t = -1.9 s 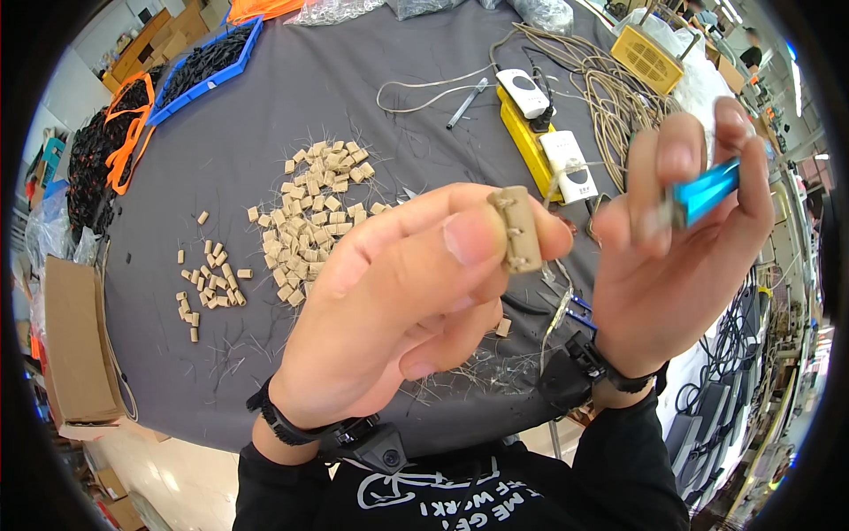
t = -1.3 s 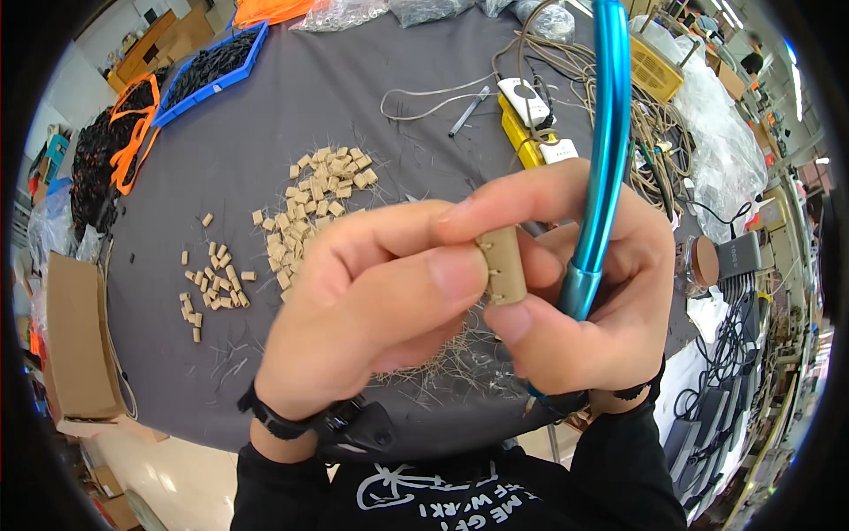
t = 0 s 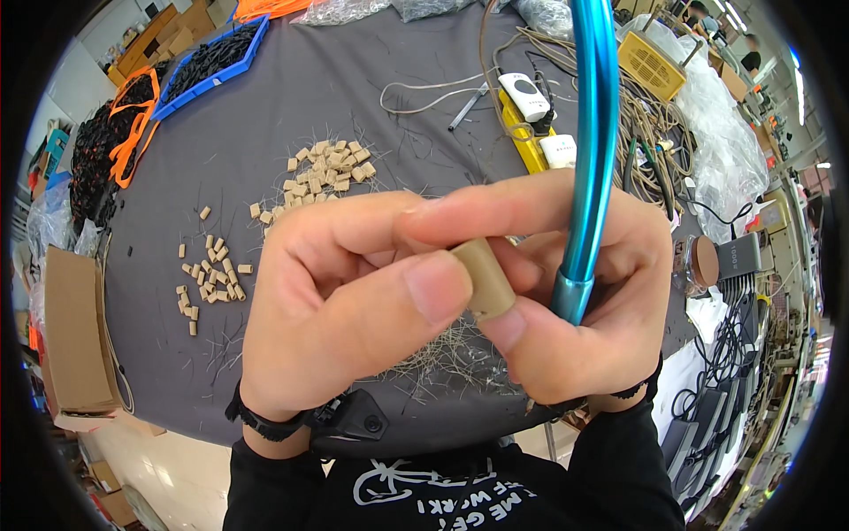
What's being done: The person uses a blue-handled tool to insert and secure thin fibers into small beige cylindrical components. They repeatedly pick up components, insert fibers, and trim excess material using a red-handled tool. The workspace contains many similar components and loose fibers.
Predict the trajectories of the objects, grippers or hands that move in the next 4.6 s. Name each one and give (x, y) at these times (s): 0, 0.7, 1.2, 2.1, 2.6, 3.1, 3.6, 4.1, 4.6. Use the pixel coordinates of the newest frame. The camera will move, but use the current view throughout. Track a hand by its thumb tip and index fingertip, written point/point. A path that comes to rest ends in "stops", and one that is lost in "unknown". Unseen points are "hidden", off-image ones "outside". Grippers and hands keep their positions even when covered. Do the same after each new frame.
blue soldering iron: (592, 199) (580, 198) (739, 343) (744, 323) (761, 320) (668, 228) (627, 220) (626, 212) (604, 196)
beige stitched tube: (484, 277) (480, 257) (483, 295) (468, 231) (454, 219) (452, 244) (491, 293) (474, 285) (444, 274)
left hand: (456, 258)/(473, 229) (486, 317)/(464, 224) (449, 266)/(430, 231) (478, 266)/(437, 197) (485, 264)/(444, 202) (449, 297)/(460, 250) (410, 269)/(490, 266) (474, 314)/(458, 254) (416, 202)/(452, 178)
right hand: (487, 294)/(430, 177) (532, 278)/(454, 176) (814, 304)/(801, 238) (810, 351)/(784, 258) (822, 311)/(796, 250) (628, 248)/(577, 124) (493, 345)/(485, 212) (493, 322)/(465, 225) (497, 265)/(499, 186)

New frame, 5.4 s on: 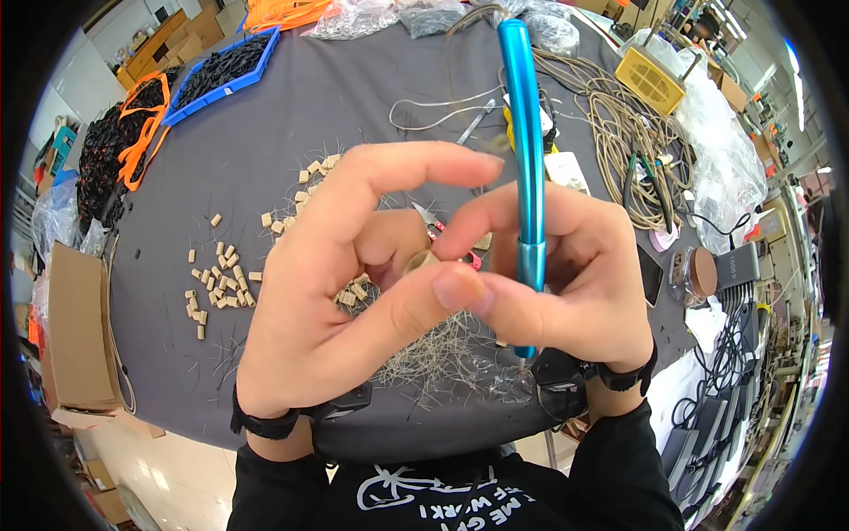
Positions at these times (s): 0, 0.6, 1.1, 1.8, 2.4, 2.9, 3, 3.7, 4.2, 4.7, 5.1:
blue soldering iron: (531, 199) (500, 216) (525, 223) (701, 371) (661, 372) (653, 367) (655, 368) (614, 241) (547, 227) (521, 211) (522, 220)
beige stitched tube: (422, 263) (459, 270) (468, 313) (501, 292) (476, 245) (475, 240) (476, 240) (479, 269) (487, 284) (451, 258) (483, 318)
left hand: (487, 278)/(441, 164) (472, 290)/(451, 184) (473, 359)/(461, 282) (455, 285)/(459, 245) (456, 285)/(462, 243) (453, 284)/(471, 238) (454, 286)/(469, 238) (441, 259)/(456, 206) (473, 316)/(467, 219) (435, 290)/(435, 219) (502, 357)/(496, 267)
right hand: (463, 289)/(468, 253) (481, 291)/(472, 268) (502, 327)/(469, 272) (744, 447)/(780, 327) (686, 489)/(754, 362) (677, 497)/(747, 365) (678, 503)/(753, 363) (610, 205)/(542, 172) (508, 295)/(459, 232) (474, 265)/(458, 241) (494, 307)/(450, 272)

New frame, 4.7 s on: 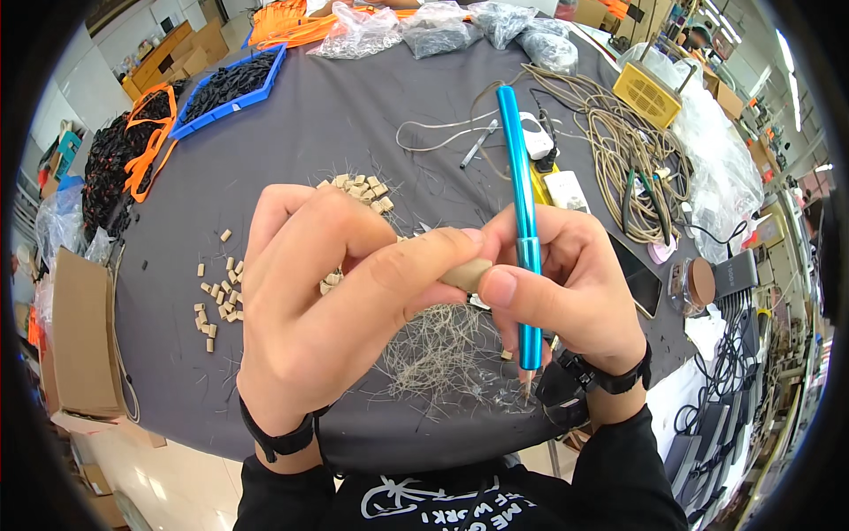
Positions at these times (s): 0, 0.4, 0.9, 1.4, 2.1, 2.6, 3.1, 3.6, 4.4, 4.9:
blue soldering iron: (527, 232) (528, 241) (674, 264) (667, 354) (622, 347) (588, 353) (591, 348) (615, 365) (658, 177) (621, 143)
beige stitched tube: (466, 275) (495, 327) (488, 290) (494, 271) hidden hidden hidden hidden hidden hidden
left hand: (450, 304)/(452, 241) (512, 362)/(506, 282) (456, 278)/(454, 240) (453, 266)/(457, 229) (457, 278)/(488, 230) (450, 285)/(485, 235) (439, 289)/(482, 239) (452, 296)/(479, 234) (291, 254)/(286, 227) (339, 276)/(337, 251)
right hand: (487, 280)/(470, 259) (505, 317)/(464, 287) (712, 225)/(659, 167) (715, 449)/(739, 341) (665, 440)/(701, 328) (625, 453)/(672, 343) (619, 459)/(661, 342) (635, 471)/(674, 361) (635, 149)/(633, 136) (597, 138)/(593, 134)

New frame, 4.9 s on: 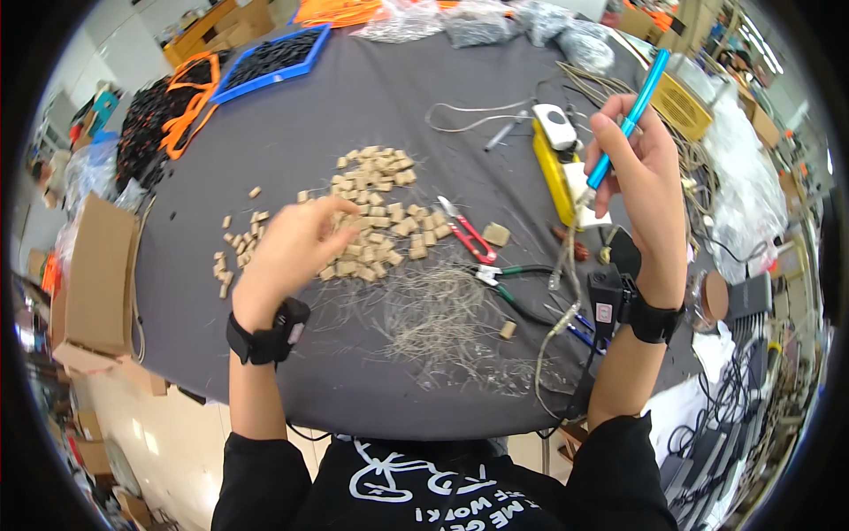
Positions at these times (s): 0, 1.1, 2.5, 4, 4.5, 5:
blue soldering iron: (626, 127) (554, 160) (501, 163) (648, 229) (625, 226) (622, 227)
beige stitched tube: hidden (422, 153) (480, 180) (468, 195) (480, 206) (479, 205)
left hand: (351, 233)/(353, 211) (390, 134)/(445, 165) (457, 170)/(480, 191) (416, 152)/(491, 210) (433, 154)/(525, 219) (434, 152)/(510, 223)
right hand: (600, 120)/(599, 118) (504, 201)/(499, 155) (469, 198)/(470, 172) (728, 233)/(671, 177) (720, 242)/(658, 167) (709, 245)/(654, 176)

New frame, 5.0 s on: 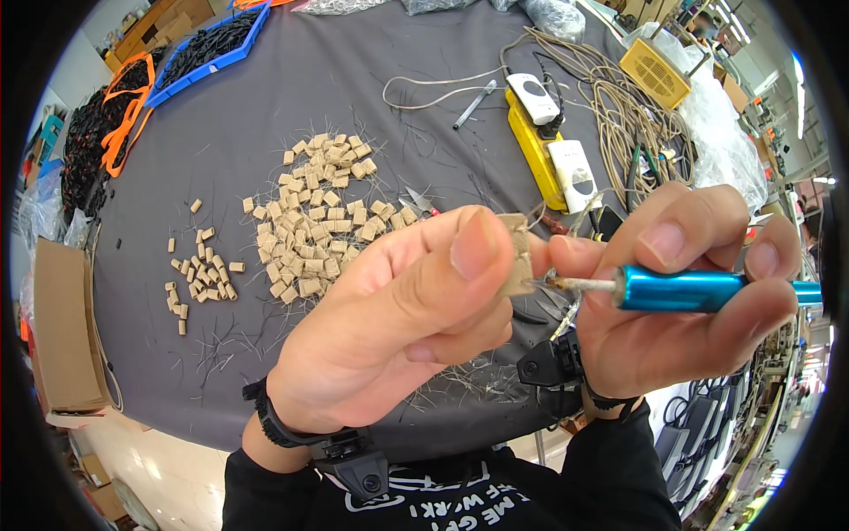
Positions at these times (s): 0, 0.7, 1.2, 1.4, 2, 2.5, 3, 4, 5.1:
blue soldering iron: (703, 291) (713, 287) (709, 283) (706, 284) (737, 276) (727, 323) (718, 326) (730, 373) (712, 390)
beige stitched tube: (515, 255) (531, 278) (530, 276) (529, 276) (529, 272) (531, 281) (532, 279) (533, 327) (535, 324)
left hand: (447, 178)/(547, 264) (481, 222)/(517, 277) (482, 218)/(511, 275) (483, 222)/(511, 274) (491, 205)/(524, 277) (497, 233)/(510, 282) (504, 229)/(512, 277) (493, 339)/(545, 297) (539, 330)/(516, 296)
right hand: (788, 332)/(754, 239) (793, 331)/(777, 242) (787, 329)/(771, 243) (788, 327)/(772, 240) (803, 306)/(775, 226) (793, 394)/(786, 246) (784, 396)/(798, 235) (777, 414)/(798, 299) (707, 377)/(781, 317)

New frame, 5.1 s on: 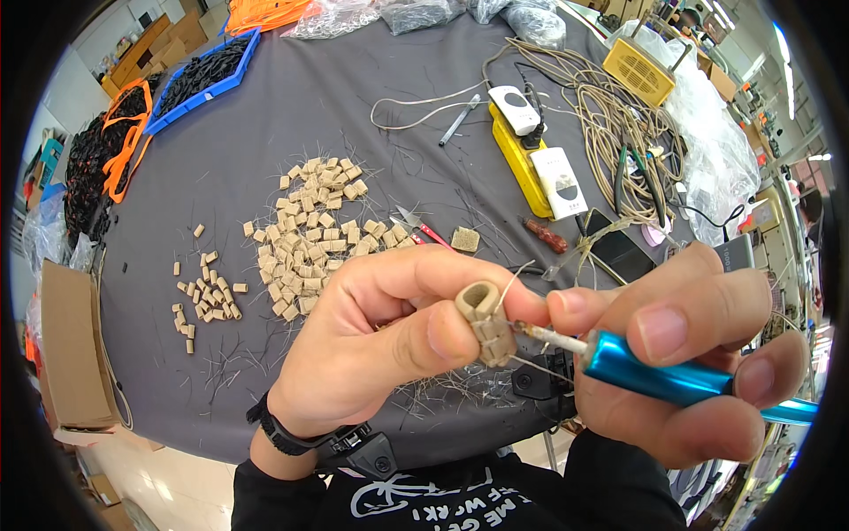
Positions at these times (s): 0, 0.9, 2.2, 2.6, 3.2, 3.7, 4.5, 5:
blue soldering iron: (677, 382) (573, 231) (674, 236) (685, 274) (670, 326) (666, 321) (686, 305) (675, 301)
beige stitched tube: (487, 324) (427, 312) (450, 304) (449, 317) (453, 320) (455, 313) (456, 306) (459, 299)
left hand: (473, 325)/(479, 300) (371, 319)/(460, 287) (410, 307)/(487, 273) (411, 318)/(475, 286) (428, 335)/(453, 293) (420, 315)/(452, 281) (399, 302)/(457, 279) (411, 299)/(459, 279)
right hand: (671, 369)/(751, 304) (504, 285)/(488, 236) (733, 207)/(687, 161) (759, 277)/(723, 205) (760, 373)/(761, 270) (757, 376)/(759, 278) (777, 310)/(727, 227) (774, 340)/(755, 253)

